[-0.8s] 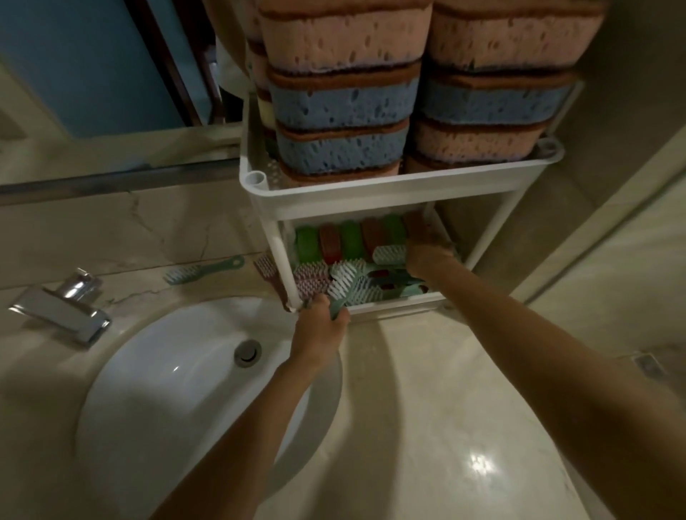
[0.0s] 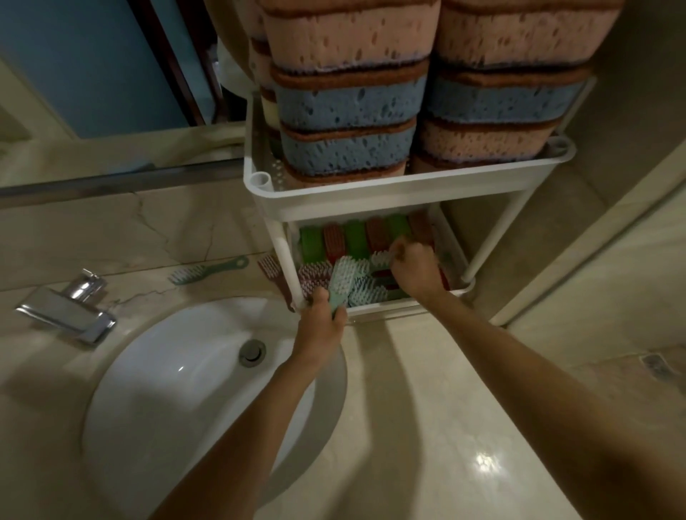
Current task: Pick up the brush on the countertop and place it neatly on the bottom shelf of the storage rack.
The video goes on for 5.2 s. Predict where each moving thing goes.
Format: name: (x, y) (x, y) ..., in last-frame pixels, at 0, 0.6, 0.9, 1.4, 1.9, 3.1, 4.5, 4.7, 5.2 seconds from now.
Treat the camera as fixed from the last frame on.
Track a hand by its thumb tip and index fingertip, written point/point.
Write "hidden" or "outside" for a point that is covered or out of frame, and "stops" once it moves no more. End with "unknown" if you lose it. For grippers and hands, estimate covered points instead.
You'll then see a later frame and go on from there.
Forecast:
green scrub brush with white bristles: (341, 285) (355, 271) stops
green scrub brush with white bristles: (384, 259) (400, 271) (387, 232) (387, 264) (388, 262) (398, 257) stops
green long-handled brush: (208, 270) (208, 270) (208, 270) (208, 270) (208, 270) (208, 270) (206, 248) (199, 267) (294, 339)
dark red scrub brush: (277, 277) (277, 277) (277, 277) (277, 277) (277, 277) (277, 277) (248, 281) (241, 326) (355, 375)
left hand: (340, 302)/(333, 303) (359, 294)/(358, 282) (354, 298)/(352, 277) (357, 304)/(353, 281) (354, 304)/(355, 281) (208, 342)/(218, 331) (187, 264)/(196, 259) (188, 287)/(190, 273) (275, 358)/(281, 345)
right hand: (400, 250)/(395, 246) (386, 238)/(388, 235) (388, 241)/(379, 212) (405, 273)/(399, 250) (401, 279)/(395, 250) (245, 361)/(245, 343) (253, 291)/(264, 284) (240, 332)/(251, 331) (346, 374)/(348, 381)

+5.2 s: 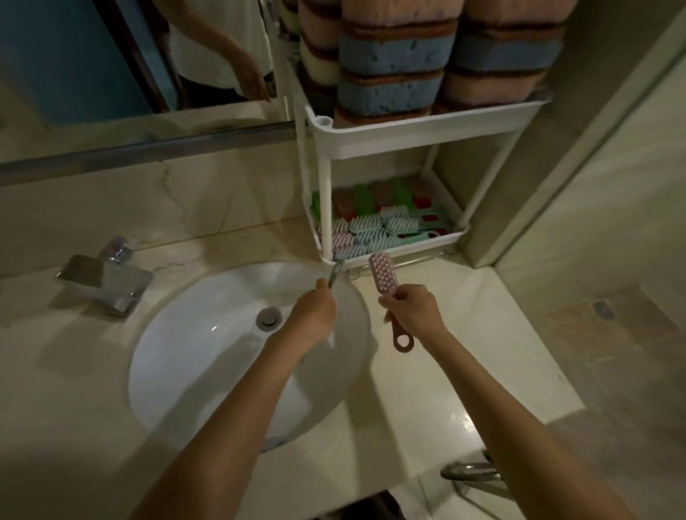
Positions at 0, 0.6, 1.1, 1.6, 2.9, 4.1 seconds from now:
green long-handled brush: (333, 277) (390, 199) (396, 200) (395, 192) (408, 209) (411, 220)
dark red scrub brush: (391, 298) (422, 215) (423, 207) (427, 203) (442, 197) (430, 199)
left hand: (322, 291)/(320, 285) (377, 218)/(378, 202) (392, 209)/(390, 195) (391, 199)/(388, 205) (389, 200)/(388, 200) (391, 219)/(394, 220)
right hand: (382, 299)/(384, 306) (421, 217)/(425, 215) (422, 203)/(419, 197) (432, 203)/(432, 201) (430, 216)/(425, 198) (438, 222)/(435, 218)

